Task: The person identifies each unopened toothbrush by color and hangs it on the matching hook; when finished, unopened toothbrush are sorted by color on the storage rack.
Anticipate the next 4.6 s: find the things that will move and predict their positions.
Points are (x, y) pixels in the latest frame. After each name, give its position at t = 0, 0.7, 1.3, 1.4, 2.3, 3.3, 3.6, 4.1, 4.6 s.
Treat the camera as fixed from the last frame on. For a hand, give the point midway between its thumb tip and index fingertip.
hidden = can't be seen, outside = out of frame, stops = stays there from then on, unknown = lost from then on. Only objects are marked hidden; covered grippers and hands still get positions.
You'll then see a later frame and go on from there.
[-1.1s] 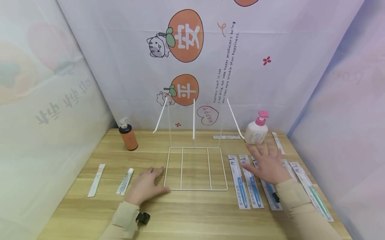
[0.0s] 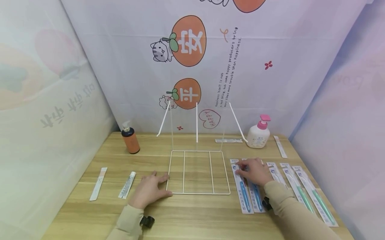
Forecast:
packaged blue toothbrush: (242, 187) (240, 180) (218, 164) (213, 164) (197, 143) (196, 127) stops
right hand: (239, 169) (240, 159) (224, 152) (218, 154) (200, 134) (200, 118) (200, 118) (205, 121) (238, 140)

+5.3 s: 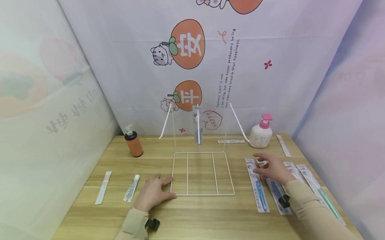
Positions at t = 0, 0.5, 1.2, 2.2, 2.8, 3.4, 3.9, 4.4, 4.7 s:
packaged blue toothbrush: (257, 185) (257, 185) (257, 185) (249, 173) (228, 163) (205, 167) (201, 163) (198, 143) (197, 137)
right hand: (257, 163) (255, 167) (256, 168) (251, 154) (232, 147) (210, 156) (205, 152) (204, 135) (204, 130)

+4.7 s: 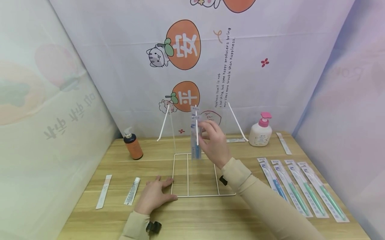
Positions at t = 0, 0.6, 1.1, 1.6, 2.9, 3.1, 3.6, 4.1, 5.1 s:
packaged blue toothbrush: (275, 183) (275, 183) (275, 183) (275, 183) (275, 183) (275, 183) (280, 186) (281, 184) (287, 181)
right hand: (202, 130) (201, 128) (201, 128) (208, 130) (273, 164) (272, 165) (270, 165) (269, 166) (268, 156)

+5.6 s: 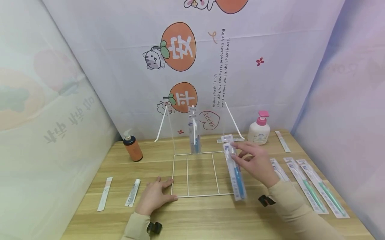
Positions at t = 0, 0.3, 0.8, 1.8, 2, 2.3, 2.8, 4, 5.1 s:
packaged blue toothbrush: (234, 167) (214, 164) (200, 170) (195, 147) (194, 143) stops
packaged green toothbrush: (279, 171) (279, 171) (279, 171) (279, 171) (279, 171) (279, 171) (279, 171) (279, 171) (289, 187)
right hand: (235, 151) (219, 152) (204, 158) (200, 141) (200, 138) (200, 137) (200, 136) (270, 144) (279, 169)

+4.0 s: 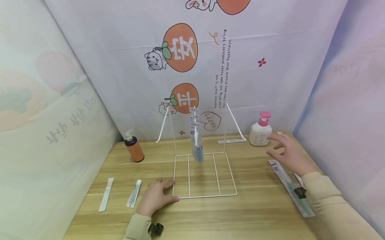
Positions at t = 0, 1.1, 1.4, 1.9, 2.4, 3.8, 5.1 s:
packaged green toothbrush: (291, 188) (292, 189) (292, 189) (289, 183) (271, 168) (239, 152) (226, 126)
right hand: (271, 145) (280, 170) (281, 170) (280, 161) (269, 148) (242, 142) (230, 116)

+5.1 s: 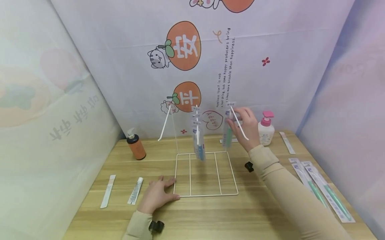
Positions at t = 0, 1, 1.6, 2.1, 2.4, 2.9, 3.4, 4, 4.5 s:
packaged green toothbrush: (311, 185) (311, 185) (311, 185) (311, 185) (311, 185) (310, 190) (311, 190) (313, 193) (308, 190)
right hand: (233, 115) (242, 117) (275, 133) (303, 160) (306, 168) (303, 168) (302, 167) (301, 168) (296, 160)

